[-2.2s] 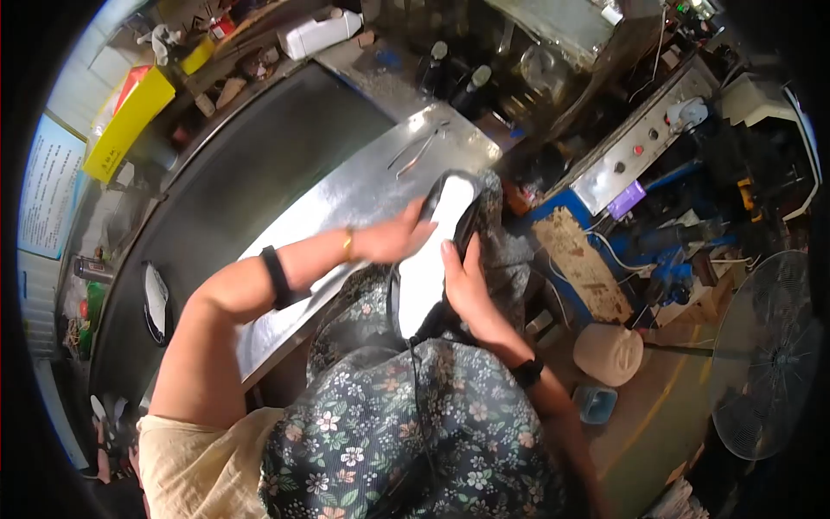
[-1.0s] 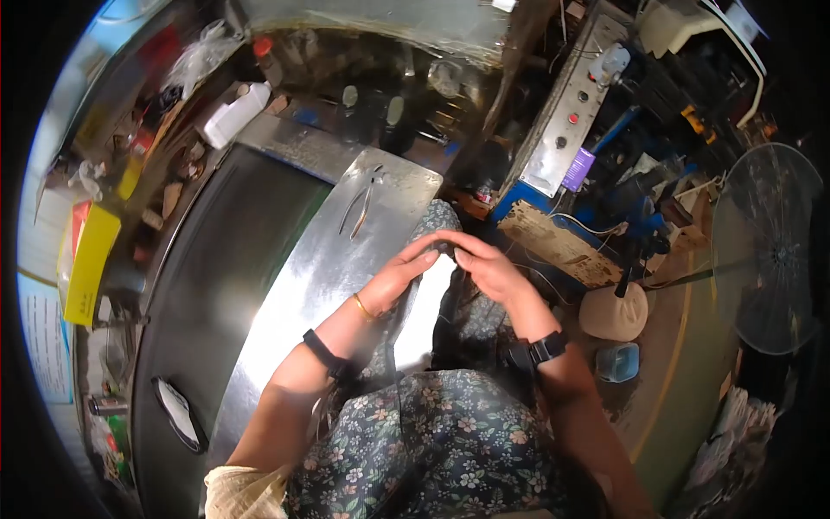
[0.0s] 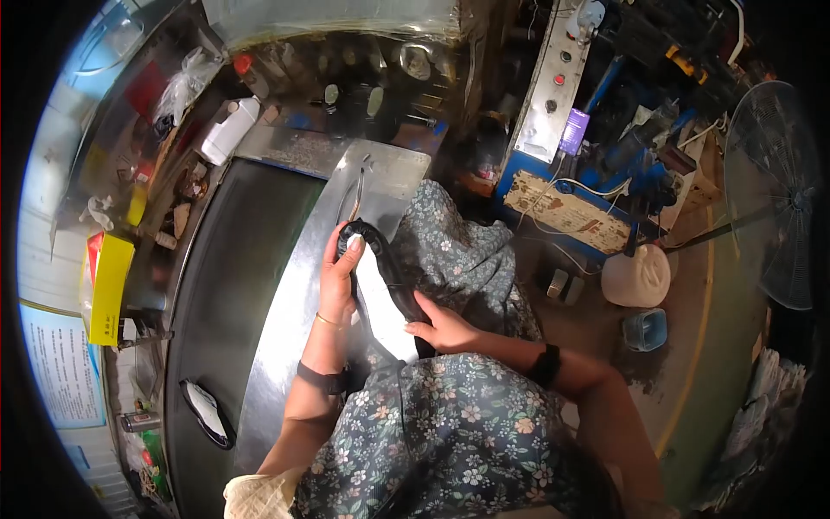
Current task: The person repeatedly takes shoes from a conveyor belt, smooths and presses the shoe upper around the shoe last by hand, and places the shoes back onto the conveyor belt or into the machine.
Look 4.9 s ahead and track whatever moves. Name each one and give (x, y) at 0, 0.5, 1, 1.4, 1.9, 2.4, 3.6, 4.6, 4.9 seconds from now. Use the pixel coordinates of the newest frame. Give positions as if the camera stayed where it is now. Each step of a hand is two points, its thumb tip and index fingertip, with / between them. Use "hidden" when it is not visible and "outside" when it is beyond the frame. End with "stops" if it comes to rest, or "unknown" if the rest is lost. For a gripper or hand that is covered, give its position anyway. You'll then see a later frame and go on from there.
black shoe on a last with white insole: (384, 293) (402, 293) (489, 314) (456, 137) (401, 117) stops
black shoe on a last with white insole: (206, 413) (206, 413) (206, 413) (206, 413) (206, 413) (215, 397) (452, 296) (453, 282) (445, 265)
left hand: (359, 243)/(353, 223) (390, 250)/(382, 223) (387, 226)/(390, 219) (340, 161)/(319, 149) (339, 126)/(328, 119) (227, 382)/(206, 388) (420, 211)/(443, 227) (430, 241)/(418, 219) (425, 229)/(422, 205)
right hand: (406, 330)/(414, 290) (440, 288)/(426, 283) (563, 307)/(542, 302) (480, 144)/(482, 134) (406, 141)/(417, 125) (423, 302)/(413, 263) (421, 309)/(416, 253) (450, 281)/(452, 239) (468, 256)/(459, 256)

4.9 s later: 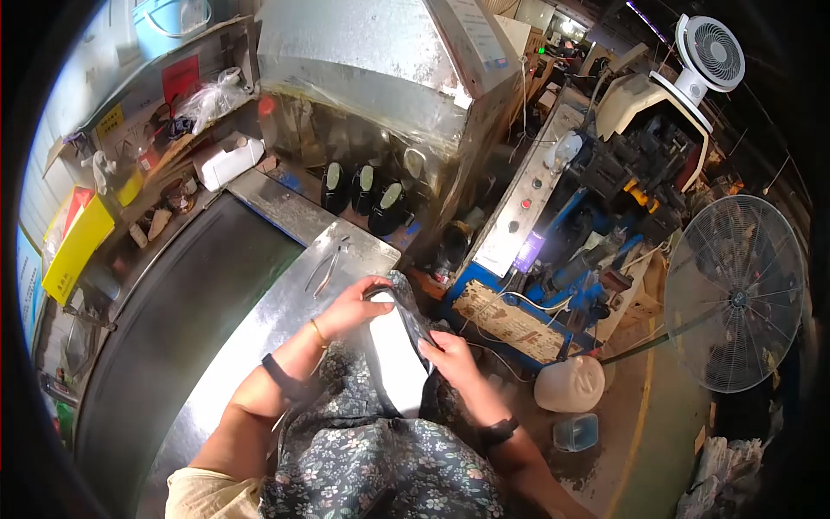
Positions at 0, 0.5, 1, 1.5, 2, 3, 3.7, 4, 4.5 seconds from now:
black shoe on a last with white insole: (397, 348) (392, 360) (395, 359) (361, 354) (375, 362) (370, 367) (367, 362) (337, 364) (243, 288)
left hand: (394, 312)/(394, 292) (390, 318)/(387, 298) (370, 301)/(386, 299) (356, 346)/(345, 323) (371, 292)/(388, 297) (370, 342)/(367, 301) (374, 346)/(360, 290) (299, 297)/(329, 302) (225, 253)/(226, 243)
right hand: (422, 342)/(413, 341) (397, 336)/(412, 336) (401, 343)/(401, 337) (373, 347)/(392, 328) (404, 332)/(400, 332) (383, 310)/(369, 298) (376, 320)/(372, 290) (332, 363)/(328, 312) (356, 306)/(351, 302)

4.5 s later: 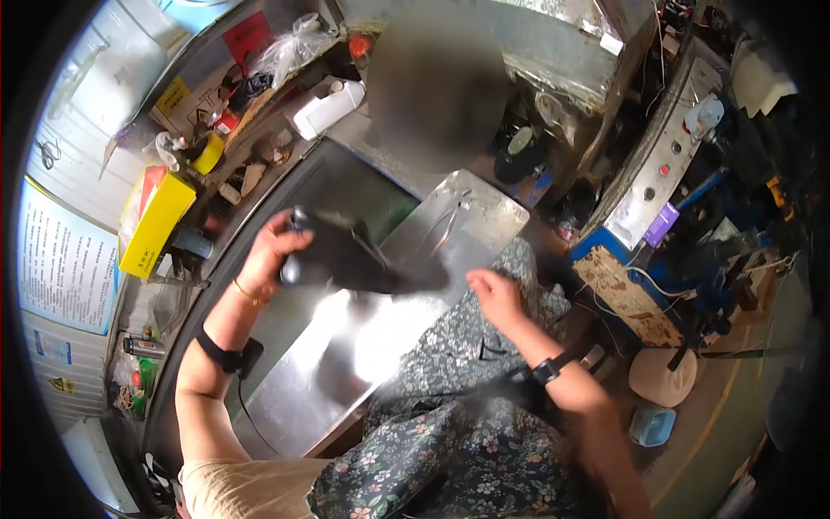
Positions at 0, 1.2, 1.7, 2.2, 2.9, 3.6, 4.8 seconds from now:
black shoe on a last with white insole: (344, 257) (409, 108) (416, 100) stops
black shoe on a last with white insole: hidden (217, 399) (217, 399) (219, 397) (392, 302) (505, 360) (506, 356)
left hand: (315, 235)/(317, 220) (440, 128)/(431, 114) (245, 369)/(221, 363) (222, 376)/(228, 391) (359, 378)/(363, 343) (497, 268)/(513, 283) (511, 318)/(508, 287)
right hand: (475, 282)/(469, 276) (472, 287)/(471, 283) (463, 292)/(458, 289) (464, 300)/(459, 296) (460, 263)/(466, 224) (508, 337)/(513, 313) (526, 327)/(511, 328)

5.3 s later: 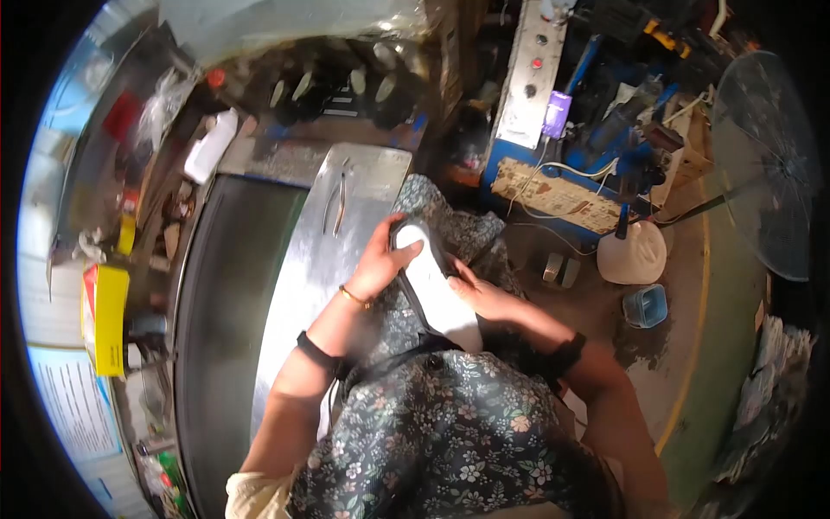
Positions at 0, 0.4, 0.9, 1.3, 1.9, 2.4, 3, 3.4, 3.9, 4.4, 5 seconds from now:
black shoe on a last with white insole: (434, 285) (400, 278) (405, 272) (421, 291) (427, 290) (439, 298) (450, 279) (341, 111) (334, 116) stops
left hand: (418, 243)/(407, 215) (374, 233)/(367, 252) (363, 255)/(370, 242) (415, 235)/(418, 219) (425, 248)/(422, 218) (453, 296)/(439, 238) (350, 233)/(338, 209) (346, 228)/(338, 208) (346, 230)/(338, 211) stops
right hand: (446, 272)/(442, 254) (404, 268)/(427, 246) (406, 274)/(426, 244) (442, 226)/(428, 213) (443, 232)/(431, 215) (478, 236)/(448, 214) (504, 236)/(476, 240) (316, 121)/(335, 91) (393, 270)/(385, 255) (423, 313)/(409, 282) (423, 310)/(409, 283)

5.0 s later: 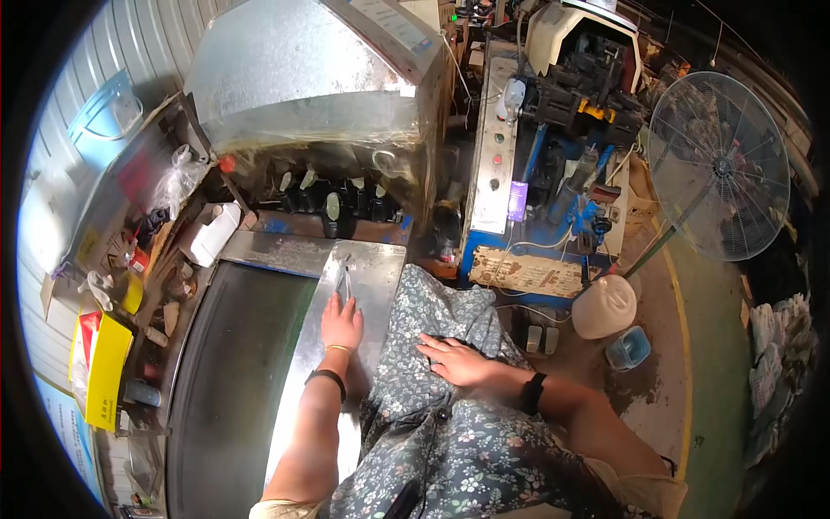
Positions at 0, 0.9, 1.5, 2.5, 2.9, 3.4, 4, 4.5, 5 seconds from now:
right hand: (435, 368)/(420, 346) (440, 410)/(426, 393) (452, 388)/(443, 376) (457, 378)/(457, 369) (457, 382)/(446, 368) (453, 383)/(442, 369) (456, 367)/(448, 359) stops

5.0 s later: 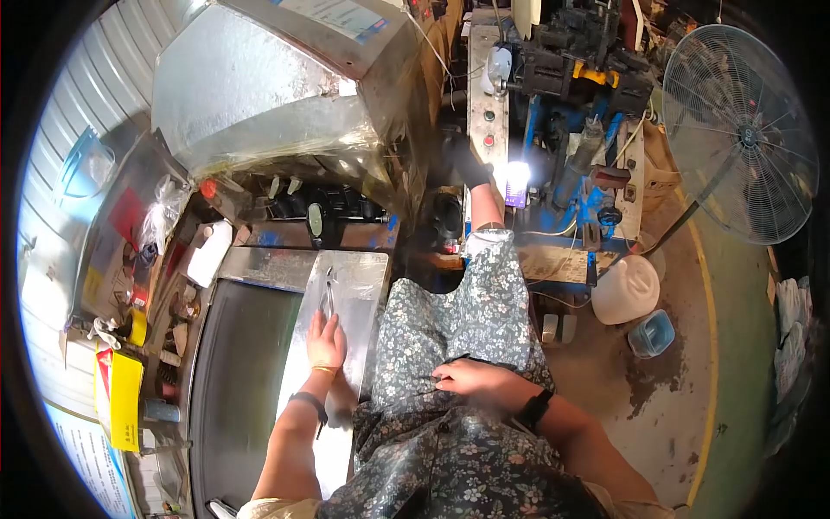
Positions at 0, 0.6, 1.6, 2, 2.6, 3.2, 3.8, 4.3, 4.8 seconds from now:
right hand: (439, 386)/(434, 375) (670, 498)/(681, 493) unknown

